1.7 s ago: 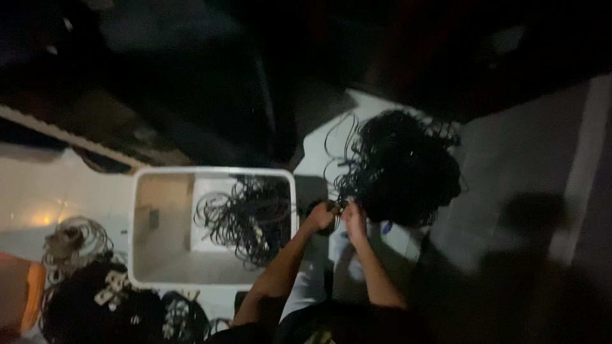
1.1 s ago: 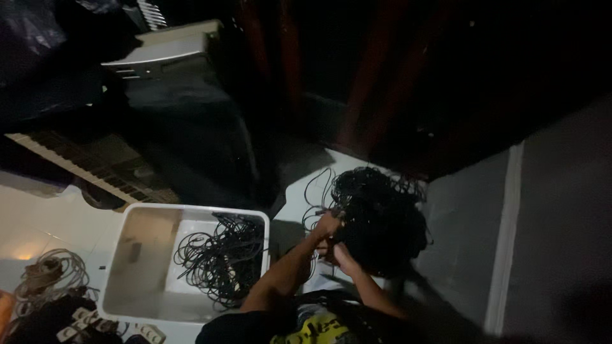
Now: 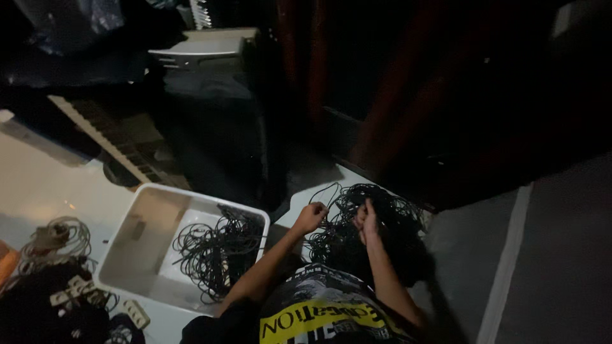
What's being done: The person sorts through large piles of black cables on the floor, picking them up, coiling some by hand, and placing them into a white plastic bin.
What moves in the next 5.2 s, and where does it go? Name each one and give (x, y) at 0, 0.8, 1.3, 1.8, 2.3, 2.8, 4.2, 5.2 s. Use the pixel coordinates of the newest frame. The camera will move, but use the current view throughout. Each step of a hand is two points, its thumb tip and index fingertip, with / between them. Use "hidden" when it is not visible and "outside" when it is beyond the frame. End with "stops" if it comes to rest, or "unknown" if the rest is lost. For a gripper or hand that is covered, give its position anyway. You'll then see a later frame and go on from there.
black cable coil: (344, 227) (329, 223) (339, 224) (339, 223) (338, 222) (335, 218) (334, 226) (310, 207)
left hand: (327, 209)/(326, 213) (341, 203)/(347, 207) (345, 215)/(342, 226) (344, 214)/(333, 225) (331, 220)/(328, 222) (339, 217)/(338, 215) (318, 193)/(323, 206) (337, 207)/(342, 204)
right hand: (366, 197)/(361, 209) (322, 224)/(326, 235) (340, 216)/(345, 205) (354, 205)/(353, 218) (357, 194)/(358, 206) (338, 207)/(345, 218) (357, 221)/(359, 225) (303, 210)/(306, 207)

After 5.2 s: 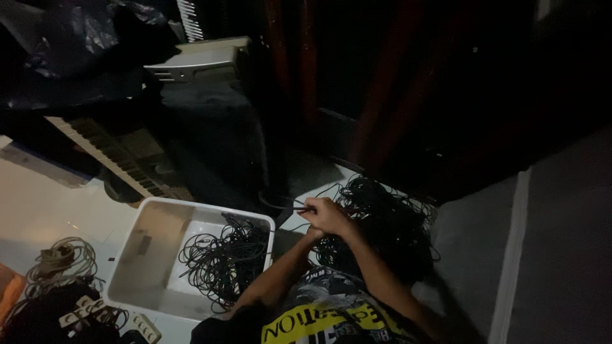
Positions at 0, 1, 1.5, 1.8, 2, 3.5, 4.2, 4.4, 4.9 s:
black cable coil: (308, 212) (293, 223) (293, 220) (290, 227) (286, 229) (287, 238) (280, 238) (280, 234) (276, 235)
left hand: (335, 210)/(340, 207) (303, 219)/(309, 209) (311, 209)/(321, 211) (265, 200)/(274, 218) (243, 204)/(256, 220) (255, 205)/(263, 225) (249, 206)/(259, 226) (238, 204)/(250, 218) (244, 204)/(253, 203)
right hand: (300, 215)/(304, 212) (304, 201)/(307, 207) (290, 204)/(285, 190) (314, 236)/(312, 222) (314, 227)/(317, 227) (314, 242)/(309, 237) (289, 231)/(288, 229) (297, 231)/(288, 221) (287, 248)/(286, 238)

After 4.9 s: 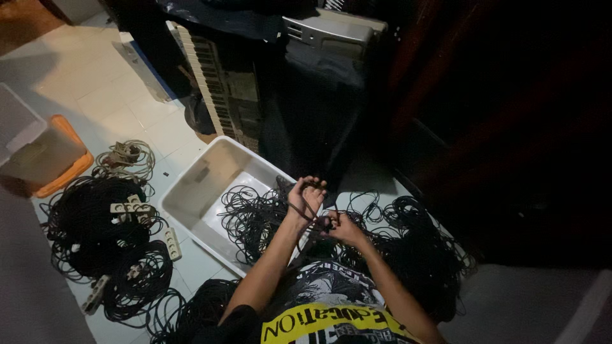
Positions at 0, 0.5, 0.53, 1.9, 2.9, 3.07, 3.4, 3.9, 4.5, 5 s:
black cable coil: (318, 218) (314, 210) (313, 208) (292, 208) (275, 222) (276, 223) (277, 224) (286, 222) (281, 219) (260, 210)
left hand: (301, 178)/(310, 180) (298, 180)/(309, 186) (296, 181)/(308, 187) (291, 213)/(278, 187) (271, 226)/(272, 220) (269, 226)/(272, 221) (268, 227)/(269, 225) (271, 225)/(274, 223) (266, 220)/(266, 220) (248, 214)/(249, 211)
right hand: (322, 234)/(325, 225) (322, 220)/(326, 215) (323, 220)/(325, 215) (300, 215)/(307, 215) (278, 221)/(279, 216) (281, 221)/(283, 218) (281, 221)/(283, 219) (294, 216)/(293, 215) (290, 214)/(290, 215) (268, 208)/(267, 207)

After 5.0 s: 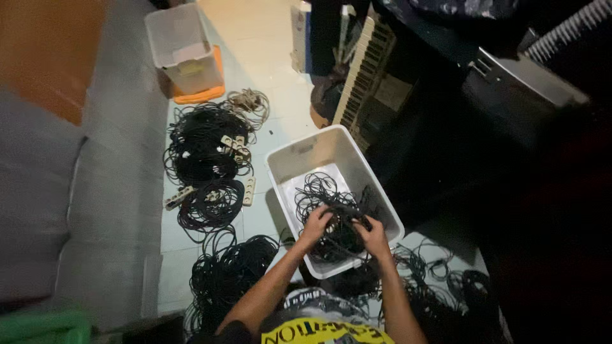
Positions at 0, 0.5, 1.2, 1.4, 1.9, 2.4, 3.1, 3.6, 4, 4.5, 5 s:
black cable coil: (344, 220) (356, 226) (390, 251) (394, 255) (372, 236) (331, 191) (313, 180) (335, 214) (347, 253) (353, 273) (341, 275)
left hand: (331, 216)/(333, 213) (349, 220)/(350, 214) (385, 246)/(388, 242) (384, 243)/(382, 252) (370, 198)/(359, 208) (318, 173)/(322, 176) (299, 174)/(298, 162) (328, 211)/(328, 210) (340, 259)/(351, 260) (346, 276)/(354, 272) (352, 264)/(364, 263)
right hand: (355, 224)/(354, 222) (364, 232)/(363, 230) (403, 250)/(402, 253) (423, 252)/(417, 249) (396, 232)/(387, 235) (346, 192)/(347, 191) (315, 182)/(325, 178) (336, 222)/(347, 219) (345, 253)/(354, 252) (352, 267)/(350, 260) (331, 274)/(333, 276)

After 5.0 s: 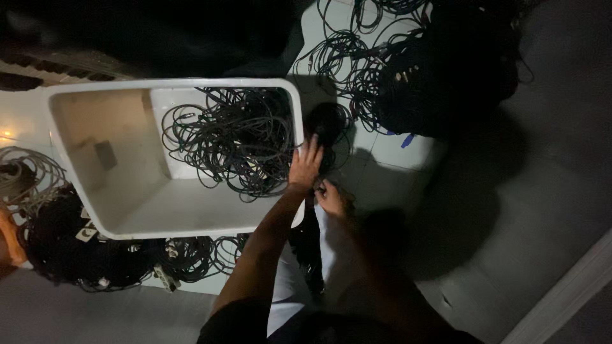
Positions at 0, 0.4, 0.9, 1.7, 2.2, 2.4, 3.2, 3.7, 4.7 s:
black cable coil: (323, 180) (319, 171) (300, 189) (295, 206) (297, 210) (300, 215) (302, 193) (262, 185) (321, 183)
left hand: (315, 162)/(320, 145) (309, 167)/(305, 154) (287, 209)/(289, 204) (278, 213)/(275, 206) (294, 213)/(291, 209) (300, 218)/(294, 212) (287, 182)/(274, 204) (211, 177)/(219, 200) (308, 169)/(304, 159)
right hand: (317, 189)/(321, 186) (322, 185)/(325, 170) (299, 196)/(302, 164) (313, 212)/(317, 211) (288, 219)/(296, 217) (291, 227)/(299, 216) (318, 196)/(309, 177) (290, 178)/(292, 178) (329, 165)/(348, 182)

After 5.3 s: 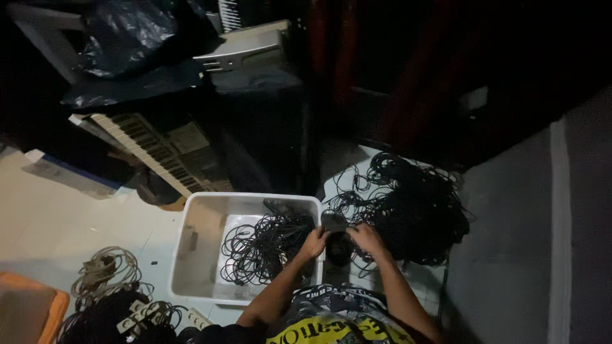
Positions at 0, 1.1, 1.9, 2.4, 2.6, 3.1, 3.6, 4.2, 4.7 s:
black cable coil: (336, 234) (220, 246) (223, 254) (278, 241) (284, 240) (281, 247) hidden hidden hidden
tangle of black cables: (268, 247) (268, 247) (268, 247) (268, 247) (268, 247) (258, 230) (252, 227) (254, 232) (256, 235)
left hand: (332, 229)/(330, 228) (208, 247)/(206, 245) (201, 262)/(186, 254) (275, 255)/(265, 244) (285, 255)/(272, 242) (281, 259)/(271, 247) (234, 258)/(227, 253) (255, 243)/(257, 237) (247, 253)/(242, 247)
right hand: (347, 228)/(353, 234) (217, 228)/(227, 235) (232, 247)/(236, 241) (282, 246)/(290, 236) (286, 247)/(299, 235) (277, 253)/(278, 253) (246, 253)/(251, 242) (261, 254)/(263, 237) (290, 257)/(294, 245)

